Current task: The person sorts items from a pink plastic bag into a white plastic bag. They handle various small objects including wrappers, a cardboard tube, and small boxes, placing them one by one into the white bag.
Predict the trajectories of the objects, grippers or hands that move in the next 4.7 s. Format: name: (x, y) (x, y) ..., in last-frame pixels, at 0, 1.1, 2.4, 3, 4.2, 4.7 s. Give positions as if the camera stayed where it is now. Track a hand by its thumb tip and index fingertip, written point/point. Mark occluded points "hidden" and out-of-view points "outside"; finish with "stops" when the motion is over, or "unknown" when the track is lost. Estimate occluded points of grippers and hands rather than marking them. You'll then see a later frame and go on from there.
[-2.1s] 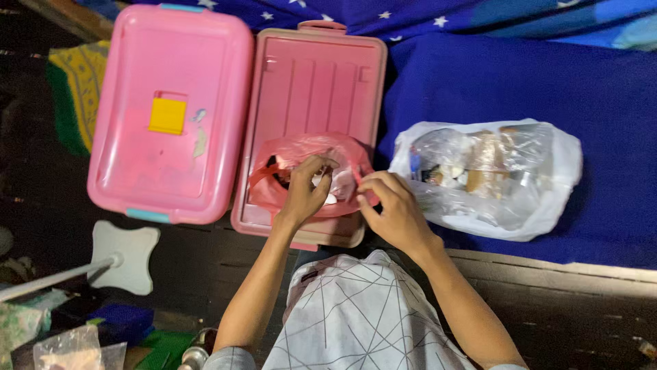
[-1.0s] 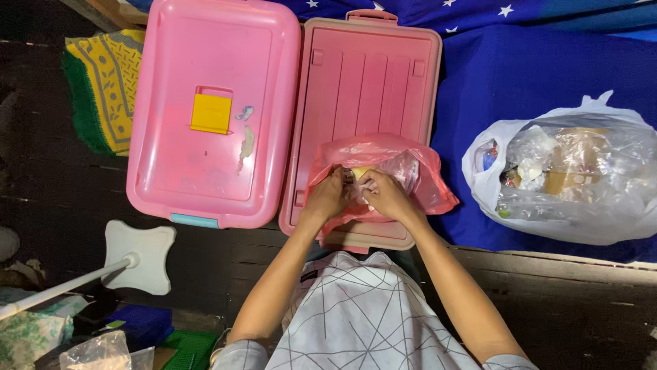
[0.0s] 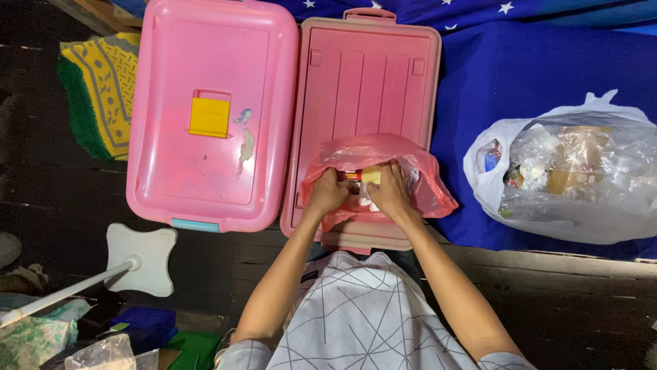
red and black cigarette pack: (352, 178) (373, 192) (515, 178) (508, 167) (551, 154) (528, 163)
left hand: (347, 183)/(339, 178) (360, 195)/(359, 171) (525, 176)/(529, 146) (527, 171)/(530, 138) (506, 167)/(504, 150) (407, 202)/(416, 194)
right hand: (370, 184)/(381, 160) (385, 185)/(383, 169) (549, 189)/(569, 156) (531, 174)/(550, 150) (546, 175)/(558, 151) (434, 222)/(423, 205)

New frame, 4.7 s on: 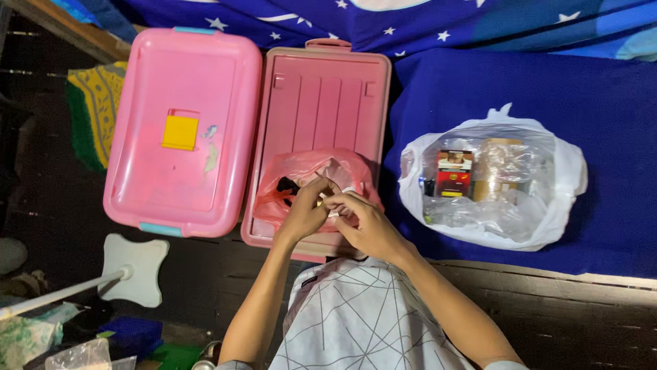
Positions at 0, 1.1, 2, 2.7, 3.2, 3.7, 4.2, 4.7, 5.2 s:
yellow sponge piece: hidden (311, 204) (303, 204) (353, 203) (457, 173) (533, 181) (523, 174) (534, 164) (534, 164)
white plastic bag: (493, 182) (493, 182) (493, 182) (493, 182) (471, 176) (460, 185) (457, 186) (466, 181) (486, 180)
left hand: (328, 205)/(336, 197) (308, 217)/(305, 196) (298, 211)/(302, 191) (343, 208)/(348, 187) (448, 181)/(445, 149) (520, 195)/(538, 182) (511, 176)/(516, 165) (500, 166)/(509, 157) (443, 176)/(455, 159)
right hand: (336, 220)/(327, 205) (318, 216)/(321, 202) (312, 212)/(315, 200) (360, 212)/(364, 195) (518, 185)/(569, 171) (559, 190)/(589, 167) (562, 200)/(580, 178) (551, 199)/(594, 175) (479, 197)/(499, 176)

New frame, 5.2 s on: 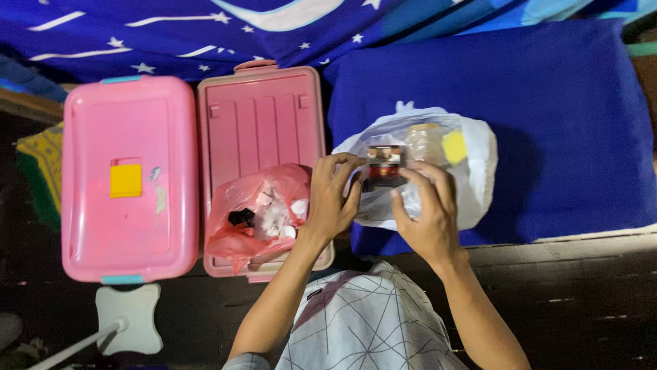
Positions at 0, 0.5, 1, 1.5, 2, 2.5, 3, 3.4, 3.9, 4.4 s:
crumpled clear plastic wrapper: (273, 217) (270, 222) (267, 226) (265, 230) (274, 226) (272, 226) (252, 227) (239, 228) (236, 228) (292, 217)
pink plastic bag: (261, 215) (261, 215) (257, 219) (265, 215) (280, 209) (277, 211) (260, 216) (253, 217) stops
left hand: (357, 179)/(363, 161) (280, 202)/(286, 196) (252, 224)/(259, 220) (251, 236)/(253, 222) (274, 232)/(262, 215) (266, 230)/(263, 218) (238, 226)/(234, 226) (226, 228)/(225, 226) (223, 228)/(224, 214) (278, 217)/(279, 202)
right hand: (394, 193)/(403, 170) (315, 220)/(312, 204) (270, 248)/(262, 237) (273, 240)/(265, 222) (276, 235)/(273, 217) (276, 228)/(276, 220) (268, 214)/(272, 203) (249, 234)/(255, 224) (243, 231)/(247, 217) (299, 217)/(311, 191)

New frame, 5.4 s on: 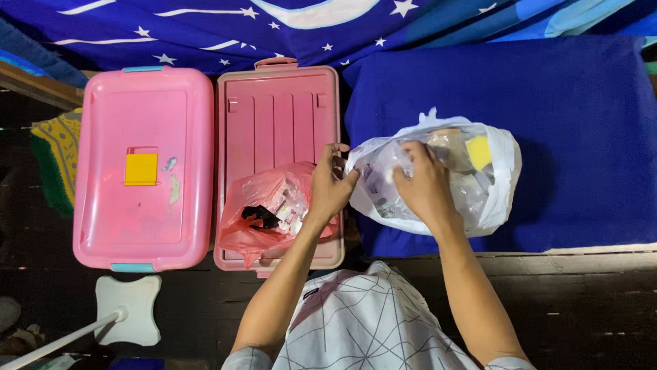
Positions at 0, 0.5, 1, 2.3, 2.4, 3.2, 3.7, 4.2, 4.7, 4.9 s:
crumpled clear plastic wrapper: (391, 170) (374, 170) (371, 176) (377, 172) stops
white and green cigarette pack: hidden hidden hidden hidden hidden (287, 215) (257, 215) (246, 230) (297, 215) (342, 203)
pink plastic bag: (272, 212) (272, 212) (272, 212) (276, 210) (279, 209) (288, 208) (268, 206) stops
left hand: (357, 170)/(346, 147) (359, 171)/(354, 154) (358, 171)/(355, 155) (277, 215)/(277, 215) (275, 213)/(278, 215) (271, 212)/(276, 206) (239, 220)/(245, 204) (243, 223)/(254, 212) (284, 210)/(292, 190) (324, 211)/(327, 186)
right hand: (395, 168)/(405, 148) (380, 170)/(388, 152) (375, 180)/(370, 164) (283, 235)/(277, 221) (279, 228)/(277, 216) (290, 223)/(296, 204) (276, 212)/(277, 208) (260, 221)/(263, 208) (305, 215)/(319, 194) (352, 208)/(365, 190)

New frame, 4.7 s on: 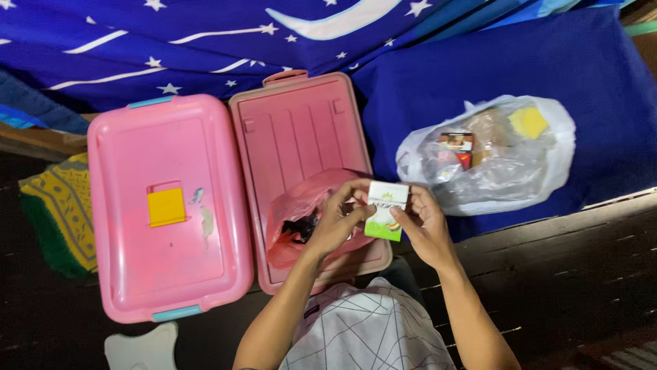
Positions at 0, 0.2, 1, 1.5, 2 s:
white and green cigarette pack: (386, 211) (431, 191) (537, 151) (509, 161) (514, 163)
white plastic bag: (486, 156) (486, 156) (475, 161) (469, 164) (477, 161)
left hand: (371, 209)/(371, 188) (414, 202)/(412, 177) (510, 155)/(524, 136) (515, 169)/(505, 155) (497, 142)/(501, 129)
right hand: (392, 209)/(398, 187) (437, 195)/(444, 175) (561, 132)/(569, 115) (518, 167)/(528, 131) (525, 162)/(540, 123)

